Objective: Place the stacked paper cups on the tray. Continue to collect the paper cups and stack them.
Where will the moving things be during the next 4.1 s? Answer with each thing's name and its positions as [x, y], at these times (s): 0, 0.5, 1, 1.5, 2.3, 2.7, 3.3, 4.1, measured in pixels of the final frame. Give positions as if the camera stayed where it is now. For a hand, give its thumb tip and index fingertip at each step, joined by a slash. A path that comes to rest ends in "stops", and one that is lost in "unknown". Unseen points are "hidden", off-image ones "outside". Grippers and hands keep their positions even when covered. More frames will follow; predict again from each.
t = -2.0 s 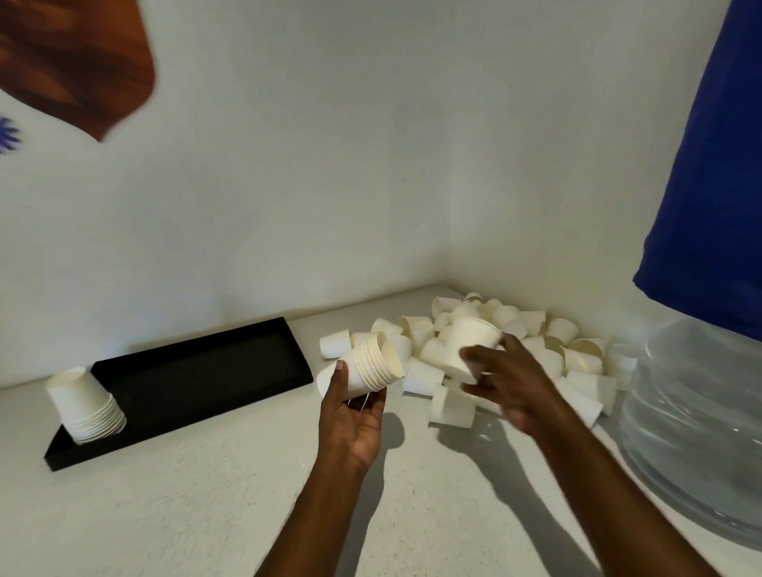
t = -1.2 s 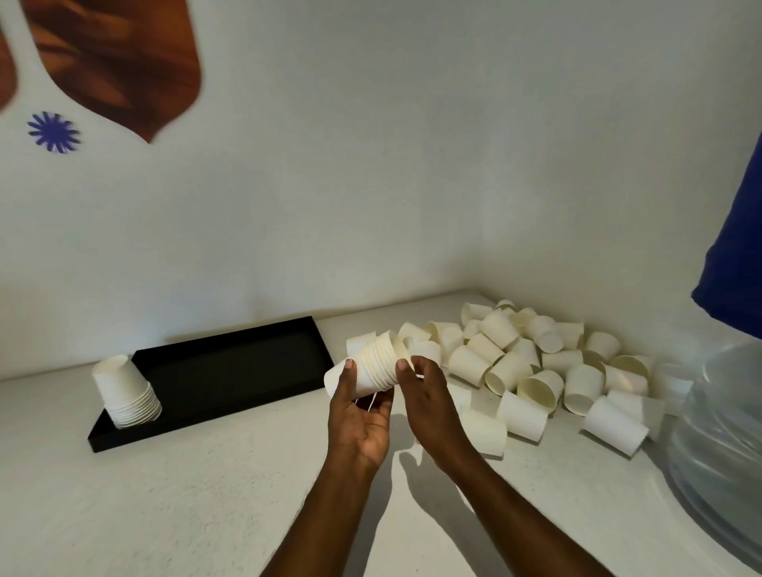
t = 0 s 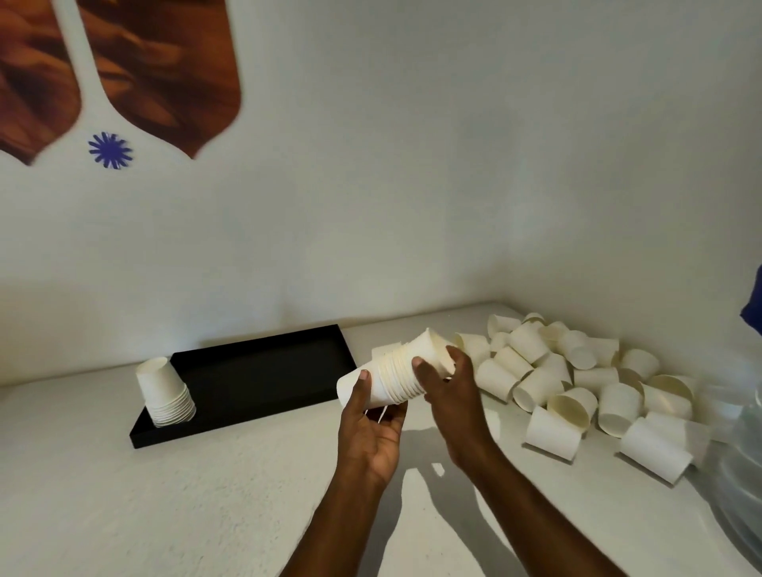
stack of white paper cups: [379, 379] [318, 384] [254, 364] [220, 374] [219, 378] stops
white paper cup, base of a stack: [474, 432] [474, 432] [474, 432] [474, 432] [474, 432] [474, 432] [474, 432] [476, 459]
left hand: [376, 374]/[372, 374] [315, 375]/[313, 375] [268, 375]/[244, 356] [223, 383]/[214, 374] [213, 393]/[214, 395] [236, 406]/[231, 395] [329, 447]/[323, 419] [454, 464]/[435, 428]
right hand: [415, 357]/[440, 342] [342, 383]/[355, 361] [251, 400]/[264, 372] [216, 395]/[234, 370] [221, 400]/[235, 380] [235, 411]/[250, 380] [333, 433]/[343, 402] [471, 494]/[473, 419]

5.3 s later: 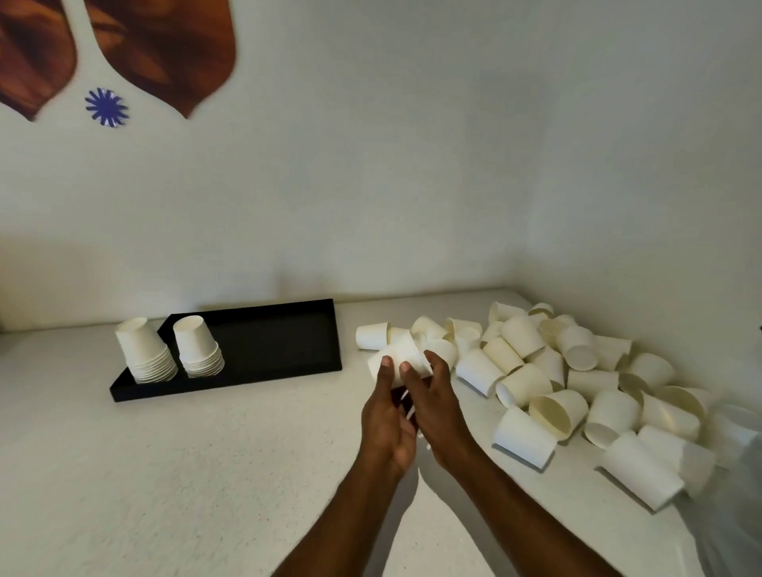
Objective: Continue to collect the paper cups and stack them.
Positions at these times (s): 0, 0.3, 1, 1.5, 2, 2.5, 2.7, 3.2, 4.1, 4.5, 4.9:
white paper cup, base of a stack: [399, 362] [384, 354] [399, 366] [401, 359] [402, 363] [413, 369] [418, 370] [435, 368] [465, 377] [455, 381] [466, 377]
white paper cup: [525, 438] [543, 436] [464, 345] [419, 357] hidden hidden hidden hidden hidden hidden hidden
white paper cup: [558, 413] [558, 413] [558, 413] [558, 413] [545, 416] [517, 365] [472, 365] [459, 368] hidden hidden hidden
white paper cup: [641, 471] [641, 471] [641, 471] [641, 471] [641, 471] [641, 471] [641, 471] [641, 471] [568, 382] [510, 375] hidden
left hand: [395, 364]/[408, 365] [379, 356]/[381, 357] [388, 366]/[389, 367] [395, 362]/[397, 360] [390, 366]/[394, 367] [396, 369]/[402, 371] [409, 368]/[412, 367] [418, 369]/[422, 365] [444, 376]/[450, 372] [443, 381]/[445, 376] [455, 377]/[457, 373]
right hand: [402, 364]/[421, 346] [471, 410]/[500, 378] [470, 338]/[479, 330] [430, 356]/[429, 345] [533, 395]/[555, 387] [542, 366]/[541, 373] [500, 372]/[493, 372] [479, 377]/[466, 386] [559, 376]/[597, 364] [507, 380]/[529, 357] [532, 369]/[518, 366]

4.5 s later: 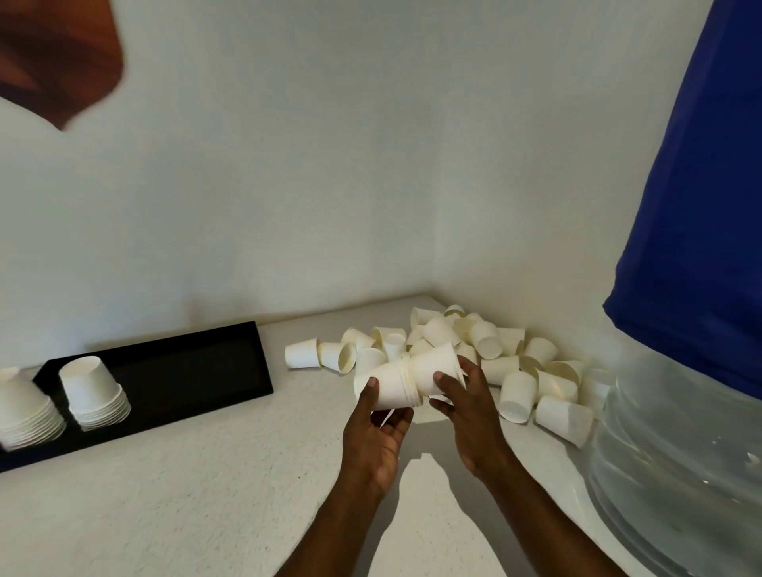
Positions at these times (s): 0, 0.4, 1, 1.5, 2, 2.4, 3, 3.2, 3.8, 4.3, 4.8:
white paper cup, base of a stack: [387, 385] [400, 379] [397, 377] [400, 378] [384, 365] [373, 368] [363, 361] [365, 361] [345, 354] [335, 354] [334, 360]
white paper cup: [517, 396] [517, 396] [509, 382] [448, 337] [406, 350] hidden hidden hidden hidden hidden hidden
white paper cup: [485, 339] [485, 339] [485, 339] [485, 339] [485, 339] [481, 328] [478, 320] [457, 305] [368, 339] hidden hidden
left hand: [380, 384]/[380, 380] [390, 379]/[390, 375] [386, 376]/[389, 376] [387, 378]/[388, 378] [377, 372]/[378, 371] [364, 375]/[363, 375] [354, 367]/[352, 368] [355, 366]/[354, 366] [337, 362]/[337, 361] [322, 363]/[322, 363] [322, 368]/[323, 369]
right hand: [434, 374]/[450, 351] [454, 361]/[441, 361] [502, 399]/[530, 389] [443, 342]/[459, 326] [415, 366]/[412, 348] [464, 328]/[496, 330] [479, 324]/[507, 318] [445, 302]/[458, 301] [376, 345]/[371, 335] [421, 329]/[452, 307] [434, 335]/[455, 307]

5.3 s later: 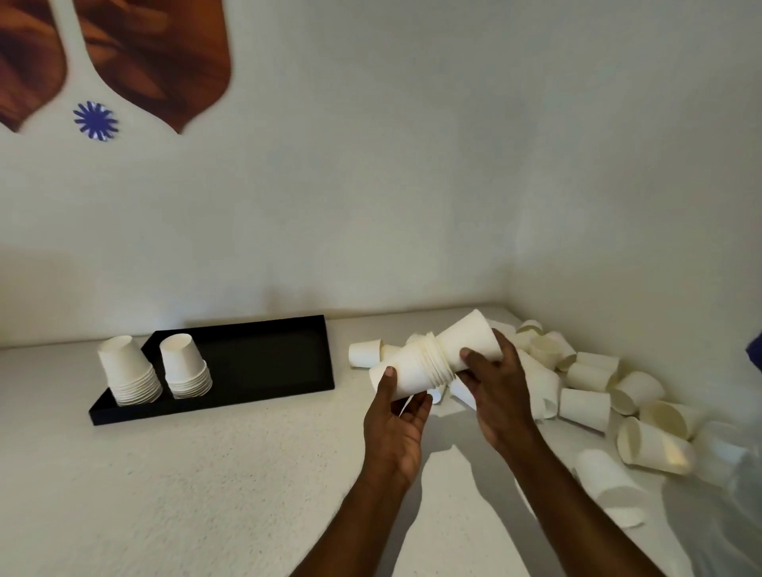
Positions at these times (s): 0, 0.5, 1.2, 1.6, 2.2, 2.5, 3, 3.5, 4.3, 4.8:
white paper cup, base of a stack: [411, 368] [423, 372] [426, 374] [427, 383] [415, 382] [412, 380] [411, 379] [435, 381] [437, 379] [427, 379]
white paper cup: [611, 487] [611, 487] [533, 402] [468, 376] hidden hidden hidden hidden hidden hidden
white paper cup: [516, 407] [516, 407] [516, 407] [516, 407] [512, 406] [509, 408] [508, 387] [482, 371] hidden hidden
left hand: [398, 375]/[398, 373] [403, 378]/[403, 374] [409, 380]/[411, 377] [409, 385]/[409, 380] [395, 381]/[398, 379] [395, 381]/[395, 380] [394, 381]/[395, 381] [415, 384]/[411, 378] [414, 378]/[417, 379] [404, 382]/[408, 381]
right hand: [462, 353]/[483, 330] [476, 374]/[511, 363] [527, 419]/[533, 383] [457, 392]/[470, 348] [523, 382]/[541, 415] [505, 378]/[534, 403] [514, 369]/[522, 375] [480, 367]/[490, 359] [622, 443]/[640, 427] [624, 448]/[636, 433]

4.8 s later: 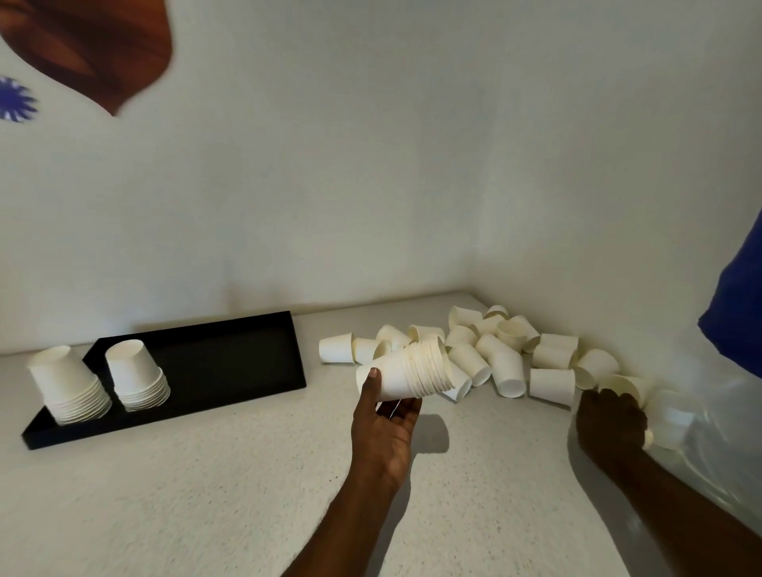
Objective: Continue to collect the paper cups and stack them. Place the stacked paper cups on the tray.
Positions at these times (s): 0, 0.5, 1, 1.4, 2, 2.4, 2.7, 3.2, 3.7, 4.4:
white paper cup, base of a stack: [404, 371] [404, 372] [389, 371] [321, 367] [218, 343] [192, 351] [192, 351] [195, 360] stops
white paper cup: [624, 426] [508, 356] [429, 364] hidden hidden hidden hidden hidden hidden hidden
left hand: [381, 376]/[384, 374] [383, 375]/[385, 374] [369, 370]/[376, 366] [302, 359]/[318, 358] [223, 359]/[213, 342] [196, 368]/[187, 352] [182, 371]/[182, 359] [185, 382]/[191, 377] [187, 389]/[189, 394] [298, 383]/[291, 368]
right hand: [589, 422]/[598, 407] [514, 362]/[510, 344] [421, 358]/[431, 344] [359, 349]/[372, 330] [219, 372]/[232, 342] [185, 376]/[206, 344] [183, 374]/[206, 345] [189, 388]/[215, 364] [207, 383]/[238, 352] [304, 376]/[321, 349]

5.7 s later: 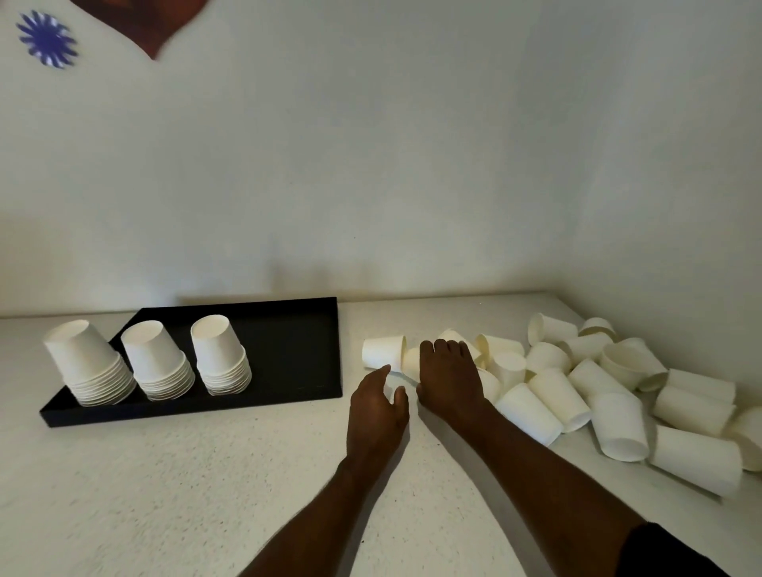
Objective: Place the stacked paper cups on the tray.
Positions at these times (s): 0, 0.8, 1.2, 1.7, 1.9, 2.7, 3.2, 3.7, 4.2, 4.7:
white paper cup, base of a stack: [420, 363] [333, 368] [316, 379] [336, 375] [346, 375] [335, 359] [329, 363] [346, 350] [333, 355] [338, 359]
white paper cup: [486, 385] [468, 377] [460, 373] [425, 349] [400, 347] hidden hidden hidden hidden hidden
white paper cup: [383, 352] [383, 352] [383, 352] [383, 352] [385, 352] [389, 353] [396, 347] [374, 334] hidden hidden
white paper cup: [458, 341] [458, 341] [458, 341] [458, 341] [458, 341] [458, 341] [458, 341] [458, 341] [446, 336] [433, 329]
left hand: [402, 386]/[387, 365] [341, 368]/[335, 365] [314, 377]/[312, 383] [337, 374]/[321, 369] [349, 372]/[335, 364] [332, 363]/[321, 359] [325, 363]/[312, 362] [341, 352]/[327, 349] [326, 358]/[317, 355] [333, 360]/[324, 359]
right hand: [424, 379]/[428, 353] [413, 346]/[441, 334] [431, 374]/[481, 376] [415, 346]/[443, 340] [386, 351]/[412, 339] [404, 350]/[412, 370] [410, 348]/[405, 355] [394, 346]/[383, 346] [430, 352]/[438, 334] [422, 338]/[437, 312]

